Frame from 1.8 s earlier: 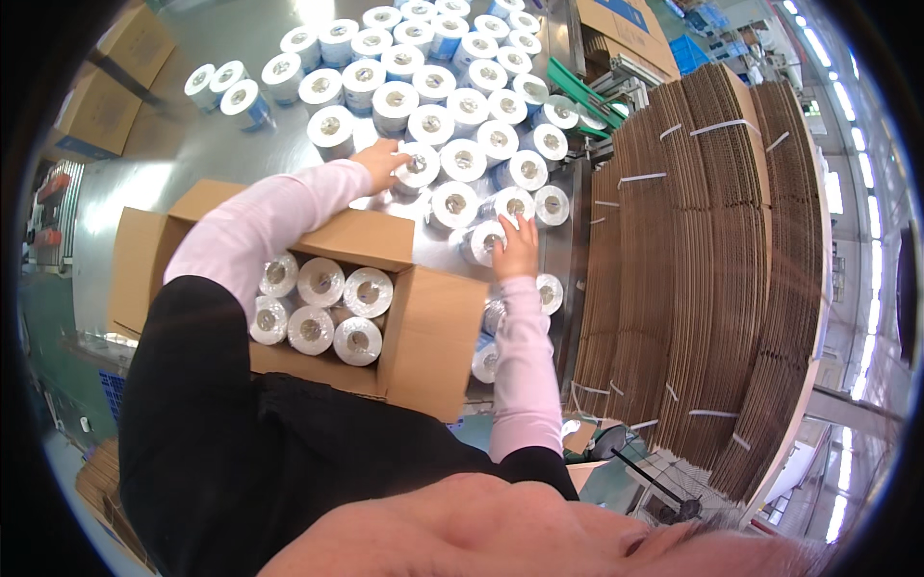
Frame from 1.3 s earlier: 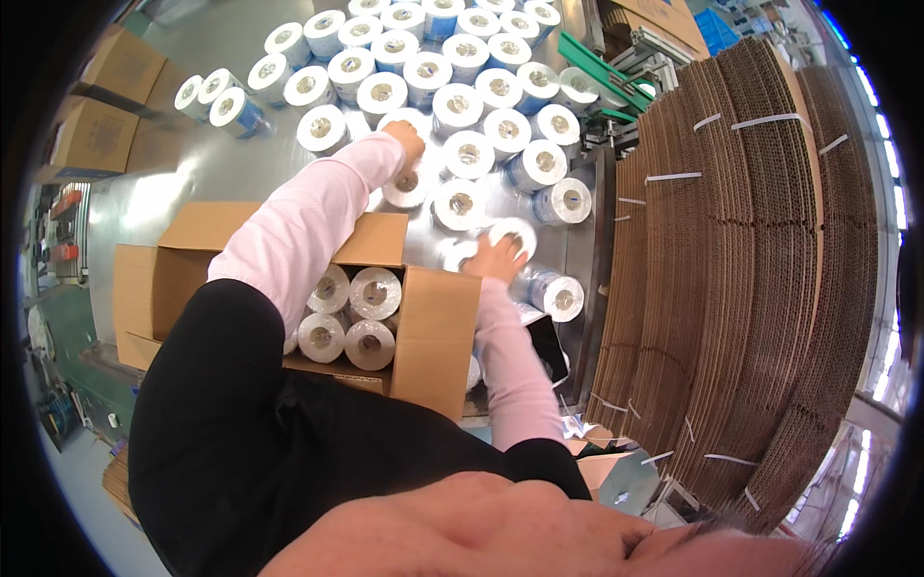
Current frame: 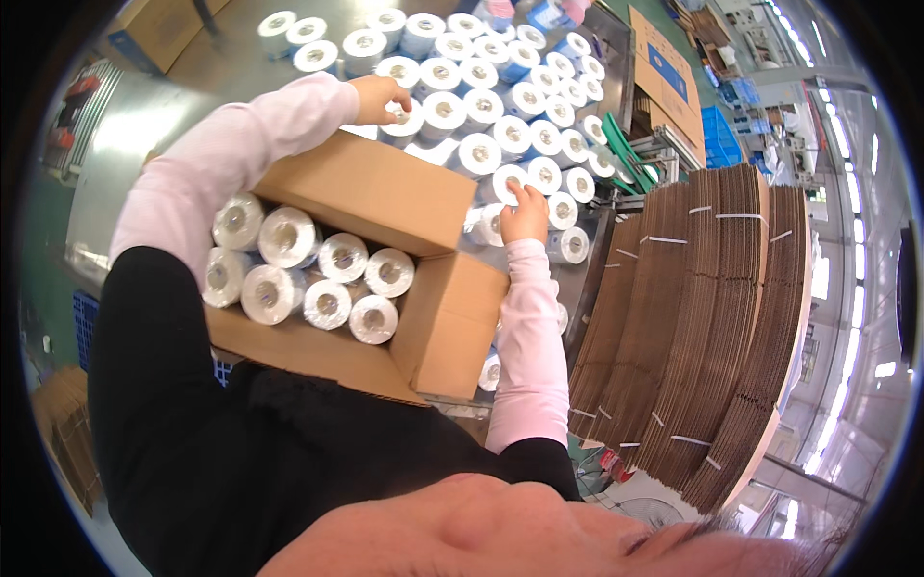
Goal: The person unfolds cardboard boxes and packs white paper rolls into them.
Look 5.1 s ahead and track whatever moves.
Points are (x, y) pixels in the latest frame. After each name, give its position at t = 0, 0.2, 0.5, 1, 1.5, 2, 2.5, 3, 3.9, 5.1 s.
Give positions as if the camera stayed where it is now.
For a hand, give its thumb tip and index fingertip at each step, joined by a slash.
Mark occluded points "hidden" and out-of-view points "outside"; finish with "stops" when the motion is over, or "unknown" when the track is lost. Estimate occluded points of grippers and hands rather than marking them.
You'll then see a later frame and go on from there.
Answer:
pair of wrapped white paper rolls: hidden (390, 100) (370, 97) (418, 88) (314, 287) (325, 284) (325, 284) (325, 284) (325, 284) hidden
pair of wrapped white paper rolls: (502, 205) (498, 204) (488, 202) (453, 239) (390, 309) (385, 291) stops
pair of wrapped white paper rolls: hidden hidden hidden hidden (440, 145) (440, 145) (428, 144) (423, 100) hidden hidden
pair of wrapped white paper rolls: hidden hidden hidden hidden (535, 208) (535, 208) (512, 188) (530, 219) (263, 286) (263, 286)
pair of wrapped white paper rolls: hidden hidden hidden hidden hidden hidden hidden hidden (500, 150) (313, 301)
pair of wrapped white paper rolls: hidden hidden hidden hidden hidden hidden hidden hidden (542, 249) (504, 218)
left hand: (387, 121)/(402, 109) (389, 115)/(409, 99) (375, 102)/(376, 91) (394, 81)/(391, 71) (302, 307)/(317, 288) (420, 179)/(426, 148) (429, 161)/(422, 145) (378, 96)/(396, 92) (397, 143)/(405, 131) (293, 302)/(311, 269)
right hand: (509, 208)/(508, 185) (499, 215)/(487, 200) (483, 203)/(481, 192) (487, 260)/(493, 251) (388, 321)/(375, 312) (514, 245)/(525, 230) (494, 186)/(508, 180) (524, 224)/(526, 220) (536, 232)/(557, 210) (516, 267)/(522, 232)

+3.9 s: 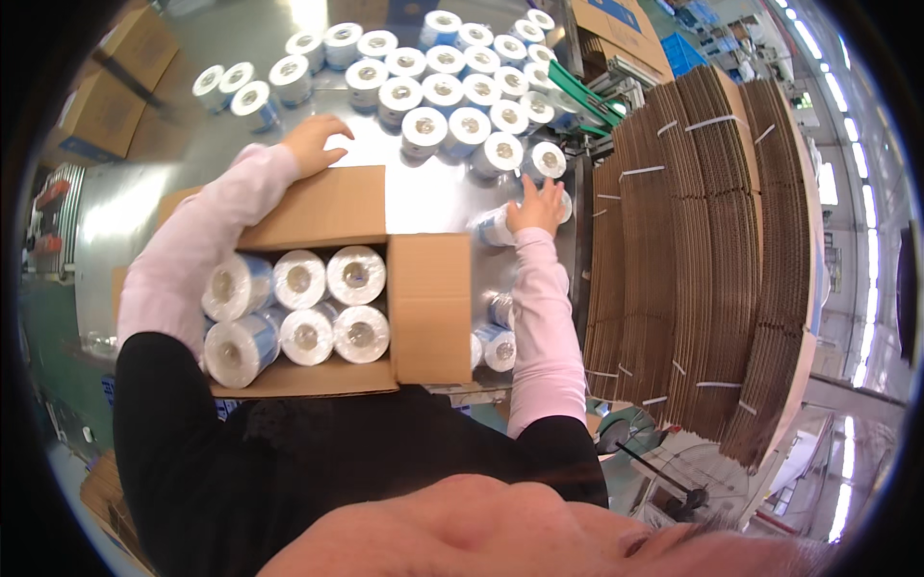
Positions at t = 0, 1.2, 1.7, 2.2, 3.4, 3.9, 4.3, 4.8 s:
brown cardboard box with blue print: (296, 288) (296, 288) (301, 292) (300, 272) (296, 288) (266, 275) (256, 277) (273, 274)
pair of wrapped white paper rolls: (445, 130) (277, 322) hidden hidden (260, 281) stops
pair of wrapped white paper rolls: (527, 218) (465, 196) (325, 270) stops
left hand: (341, 152)/(346, 139) (265, 328)/(274, 293) (304, 412)/(317, 379) (281, 356)/(279, 336) (295, 368)/(297, 345) (130, 265)/(122, 240) (171, 375)/(129, 313) (232, 313)/(204, 261)
right hand: (509, 202)/(526, 174) (464, 242)/(459, 204) (486, 294)/(501, 272) (512, 325)/(543, 303) (459, 308)/(459, 297) (343, 263)/(350, 271) (302, 242)/(308, 229) (342, 182)/(344, 150)

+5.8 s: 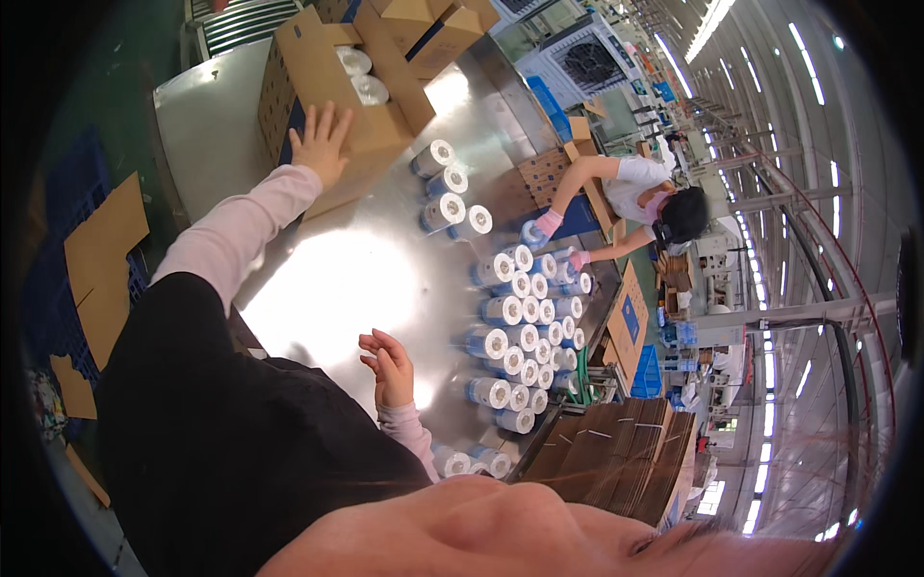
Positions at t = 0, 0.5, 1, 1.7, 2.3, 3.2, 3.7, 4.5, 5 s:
brown cardboard box with blue print: (339, 108) (346, 71) stops
brown cardboard box with blue print: hidden (671, 512) (667, 516) (676, 474) (456, 262) (425, 195) (474, 335) (447, 423) (447, 442)
left hand: (338, 158)/(347, 112) (302, 367)/(300, 354) (281, 341)/(280, 328) (333, 347)/(336, 336) (391, 347)/(400, 302) (338, 226)/(346, 220) (372, 401)/(378, 385) (461, 223)/(429, 164) (387, 233)/(373, 158)
right hand: (378, 350)/(373, 332) (474, 413)/(479, 400) (629, 542)/(643, 551) (646, 509)/(651, 509) (459, 320)/(466, 296) (385, 435)/(387, 426) (464, 401)/(473, 384) (506, 478)/(499, 429) (511, 494)/(510, 424)

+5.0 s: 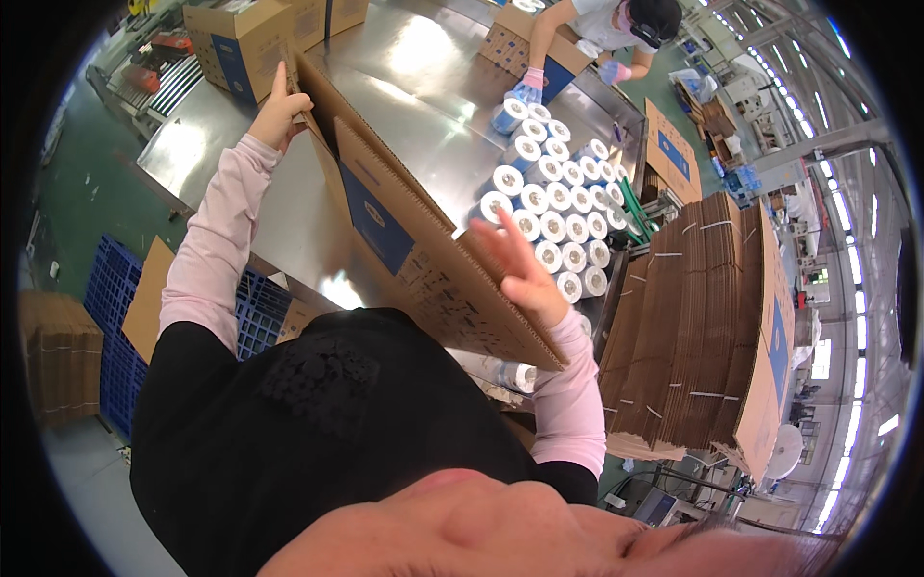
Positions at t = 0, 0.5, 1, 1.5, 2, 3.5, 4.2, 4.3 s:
brown cardboard box with blue print: (411, 238) (395, 193) (404, 200) (432, 226) (364, 175) (409, 249) (420, 265) (420, 265)
left hand: (307, 100)/(285, 68) (260, 114)/(326, 77) (345, 198)/(316, 188) (343, 130)/(359, 138) (210, 91)/(243, 85) (384, 136)/(372, 154) (471, 204)/(479, 204) (470, 203)/(478, 203)
right hand: (510, 280)/(495, 211) (540, 211)/(530, 207) (523, 159)/(521, 138) (546, 272)/(558, 249) (482, 276)/(466, 274) (518, 225)/(535, 233) (530, 256)/(536, 242) (543, 259)/(548, 246)

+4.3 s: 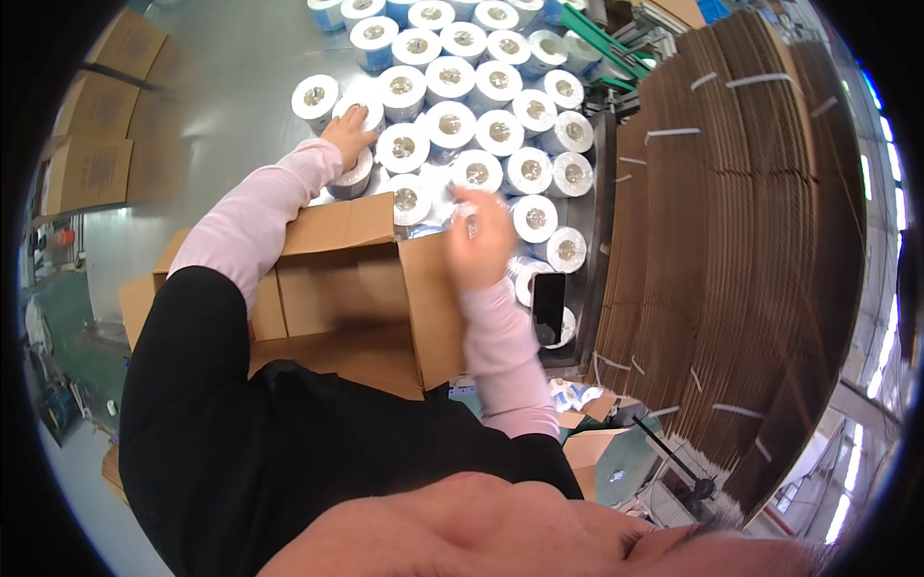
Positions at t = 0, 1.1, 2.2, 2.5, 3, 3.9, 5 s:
brown cardboard box with blue print: (310, 296) (310, 296) (310, 296) (310, 296) (310, 296) (282, 308) (287, 282)
pair of wrapped white paper rolls: (352, 143) (273, 305) (313, 285) stops
pair of wrapped white paper rolls: (437, 209) (372, 290) (361, 284) stops
pair of wrapped white paper rolls: hidden hidden (408, 172) (434, 159) (131, 270) (218, 306) (218, 306)
pair of wrapped white paper rolls: hidden hidden (516, 225) (504, 228) (329, 304) (258, 298) (258, 298)
pair of wrapped white paper rolls: hidden hidden hidden hidden hidden (313, 108) (209, 163)
pair of wrapped white paper rolls: hidden hidden hidden hidden hidden (401, 160) (461, 101)
left hand: (353, 148)/(367, 139) (260, 337)/(262, 310) (412, 187)/(417, 165) (416, 144)/(414, 141) (118, 299)/(133, 266) (279, 119)/(285, 104) (174, 195)/(195, 170)
right hand: (448, 218)/(447, 194) (379, 316)/(363, 298) (500, 226)/(509, 213) (496, 230)/(503, 216) (297, 303)/(284, 270) (314, 251)/(308, 242) (458, 118)/(448, 99)

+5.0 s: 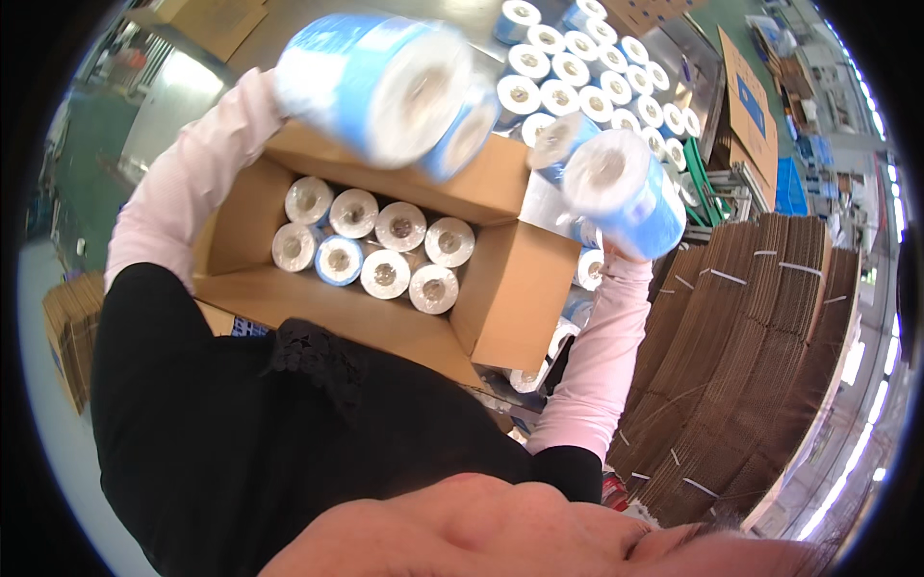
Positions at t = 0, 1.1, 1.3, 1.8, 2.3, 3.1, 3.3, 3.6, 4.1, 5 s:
brown cardboard box with blue print: (383, 252) (383, 252) (383, 252) (383, 252) (383, 252) (383, 252) (383, 252) (383, 252) (383, 252) (348, 240)
pair of wrapped white paper rolls: (390, 91) hidden hidden (282, 192) (282, 192) hidden hidden hidden hidden hidden
pair of wrapped white paper rolls: (606, 180) (362, 215) (330, 224) (330, 224) (330, 224) (330, 224) (330, 224) (330, 224) (330, 224) hidden
pair of wrapped white paper rolls: hidden (499, 112) (490, 115) (526, 81) (370, 252) stops
pair of wrapped white paper rolls: hidden (572, 263) (562, 266) (574, 283) (428, 275) (427, 267) stops
pair of wrapped white paper rolls: hidden hidden hidden hidden hidden (541, 183) (533, 180) (530, 181) (572, 102) (235, 214)
pair of wrapped white paper rolls: hidden hidden hidden hidden hidden (576, 251) (570, 248) (572, 259) (604, 258) (291, 233)
left hand: (357, 95)/(383, 89) (505, 126)/(512, 103) (492, 131)/(508, 112) (470, 87)/(493, 82) (357, 276)/(378, 259) (526, 187)/(541, 189) (527, 188)/(539, 188) (526, 189)/(533, 189) (524, 83)/(543, 86) (412, 109)/(434, 97)
right hand: (607, 196)/(604, 176) (563, 259)/(585, 246) (551, 263)/(571, 255) (568, 263)/(572, 259) (422, 287)/(419, 278) (576, 248)/(579, 242) (565, 243)/(578, 234) (564, 255)/(583, 247) (609, 265)/(612, 250) (471, 227)/(494, 195)

